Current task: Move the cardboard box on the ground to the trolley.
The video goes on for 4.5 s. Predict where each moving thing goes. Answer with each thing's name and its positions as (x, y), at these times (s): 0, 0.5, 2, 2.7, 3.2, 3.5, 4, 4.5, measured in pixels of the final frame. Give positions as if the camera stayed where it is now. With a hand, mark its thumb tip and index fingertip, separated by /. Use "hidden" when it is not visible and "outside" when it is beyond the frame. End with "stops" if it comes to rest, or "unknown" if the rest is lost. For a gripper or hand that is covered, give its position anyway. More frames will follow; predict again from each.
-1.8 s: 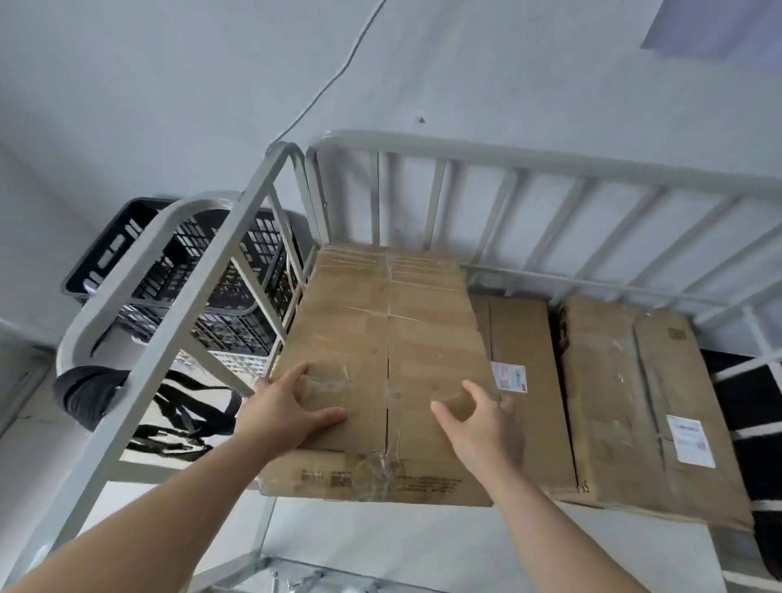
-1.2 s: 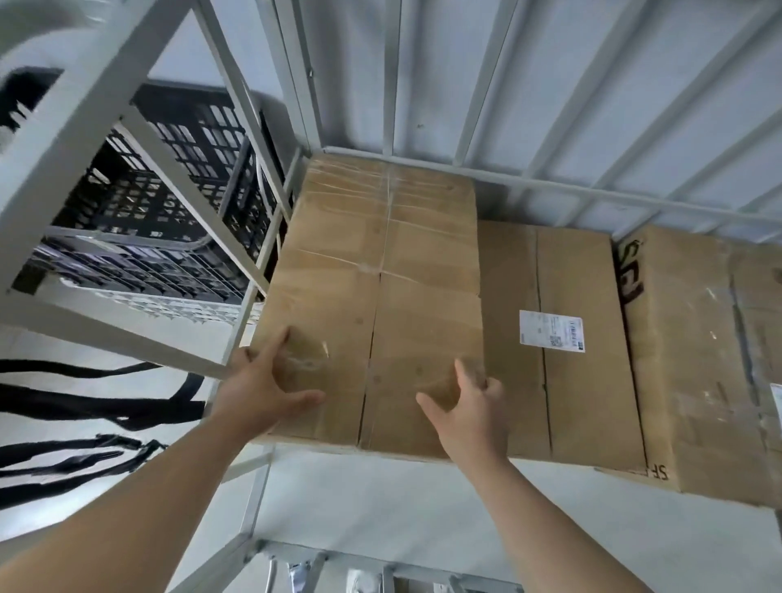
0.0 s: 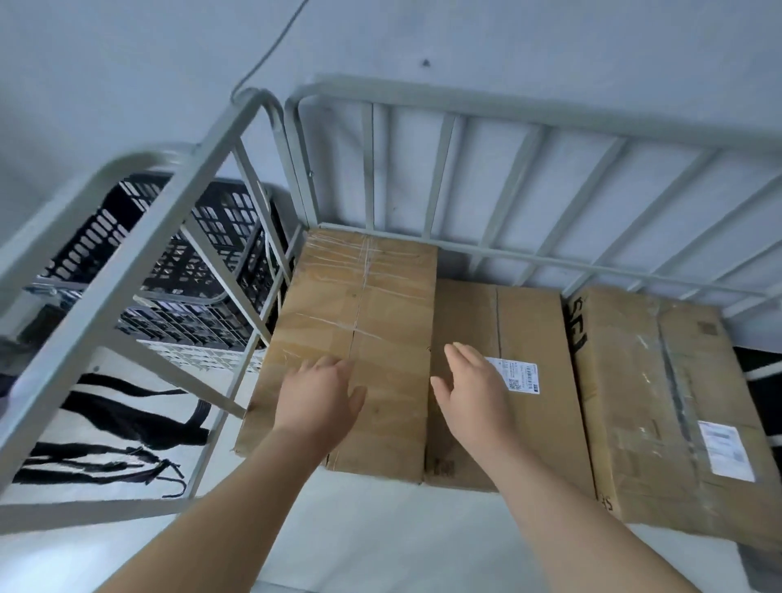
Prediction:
left hand: (364, 379)/(352, 362) (663, 390)/(598, 337) unknown
right hand: (437, 378)/(446, 358) outside unknown

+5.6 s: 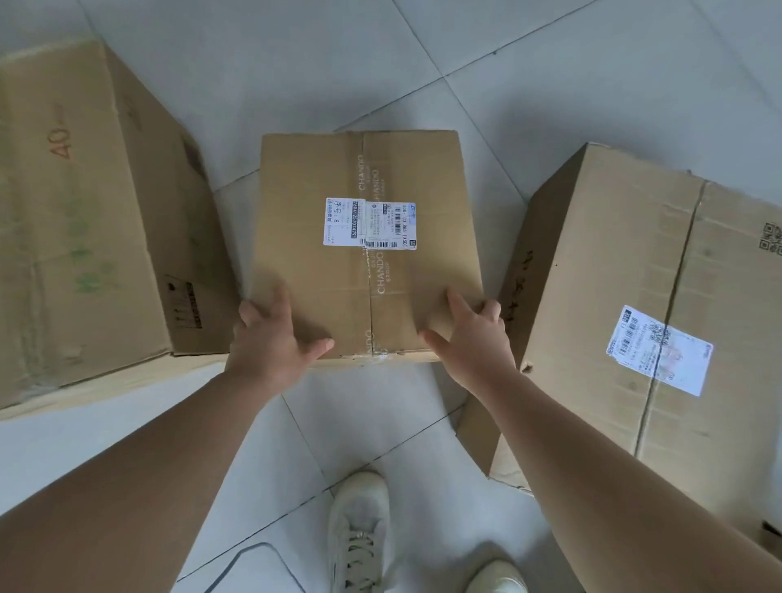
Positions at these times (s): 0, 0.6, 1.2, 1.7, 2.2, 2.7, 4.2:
small CHANDO cardboard box: (367, 245) (321, 235) (321, 235) (321, 235) (321, 235) hidden hidden
large cardboard box with QR code and white label: (654, 342) (654, 342) (649, 350) (772, 377) hidden hidden hidden
left hand: (333, 340)/(281, 286) (524, 415)/(503, 355) (568, 470)/(548, 374) (732, 453)/(632, 329) unknown
right hand: (423, 327)/(450, 289) (641, 406)/(661, 373) (695, 486)/(741, 451) outside unknown

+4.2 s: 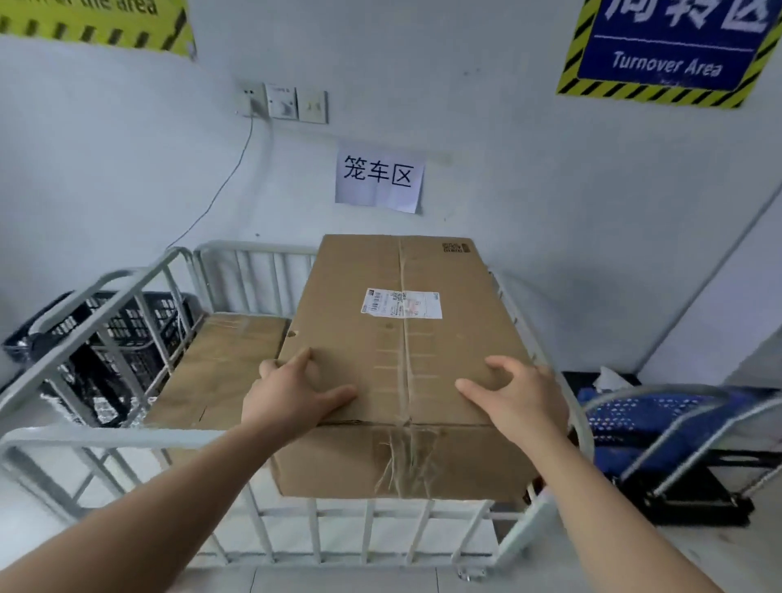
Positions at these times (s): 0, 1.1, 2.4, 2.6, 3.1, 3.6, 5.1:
large cardboard box with QR code and white label: (406, 342) (322, 313) (321, 360) (321, 359) (318, 367) stops
left hand: (357, 387)/(311, 344) (295, 333)/(272, 322) (295, 399)/(274, 377) (295, 396)/(276, 379) (321, 361)/(318, 355) (461, 376)/(461, 366) outside
right hand: (456, 378)/(485, 356) (346, 329)/(364, 326) (340, 394)/(359, 379) (341, 393)/(357, 380) (374, 365)/(385, 358) (510, 419)/(529, 406) outside

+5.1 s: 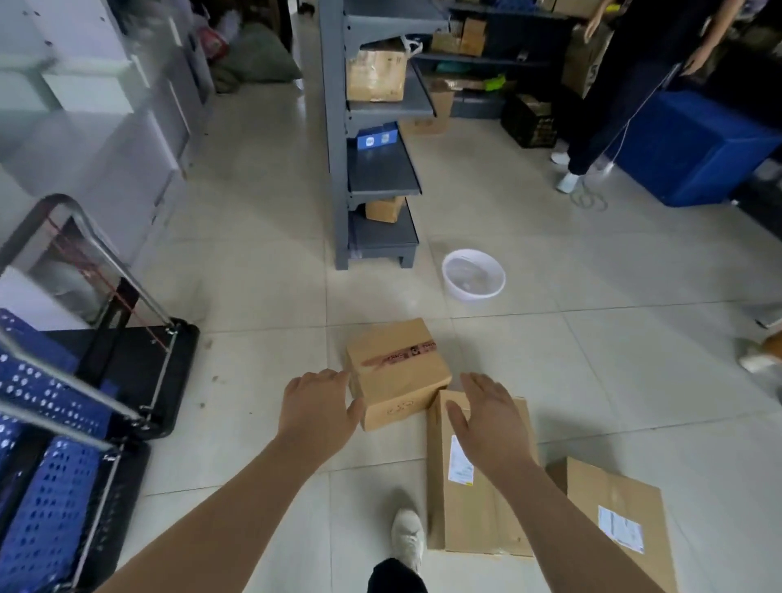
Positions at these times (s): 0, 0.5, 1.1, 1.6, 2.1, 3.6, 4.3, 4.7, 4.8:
cardboard box with pink printed tape: (397, 369) (397, 369) (397, 369) (388, 374) (365, 357) hidden hidden outside outside
left hand: (363, 390)/(350, 374) (399, 343)/(389, 331) (384, 373)/(370, 357) (386, 381)/(363, 361) (367, 365)/(338, 343) unknown
right hand: (454, 394)/(464, 366) (450, 343)/(453, 331) (424, 358)/(426, 344) (423, 363)/(429, 347) (407, 342)/(413, 324) unknown

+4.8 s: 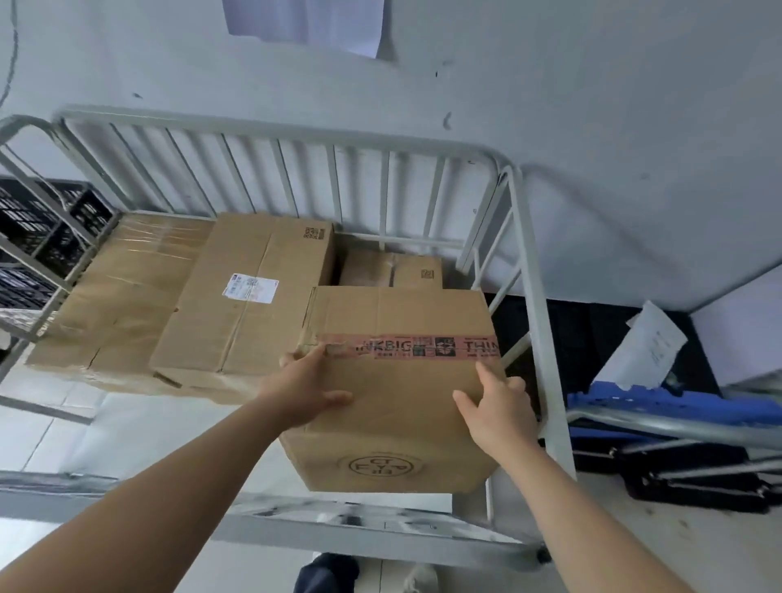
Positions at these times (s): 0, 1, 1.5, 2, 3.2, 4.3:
cardboard box with pink printed tape: (397, 373) (387, 395) (385, 396) (379, 397) (323, 388) (139, 360)
left hand: (356, 394)/(327, 341) (354, 398)/(338, 364) (351, 398)/(332, 363) (339, 407)/(320, 369) (263, 393)/(229, 355) (70, 360)/(64, 328)
right hand: (455, 385)/(479, 354) (431, 401)/(453, 385) (430, 403)/(452, 389) (417, 418)/(446, 394) (366, 394)/(413, 353) (182, 370)/(245, 339)

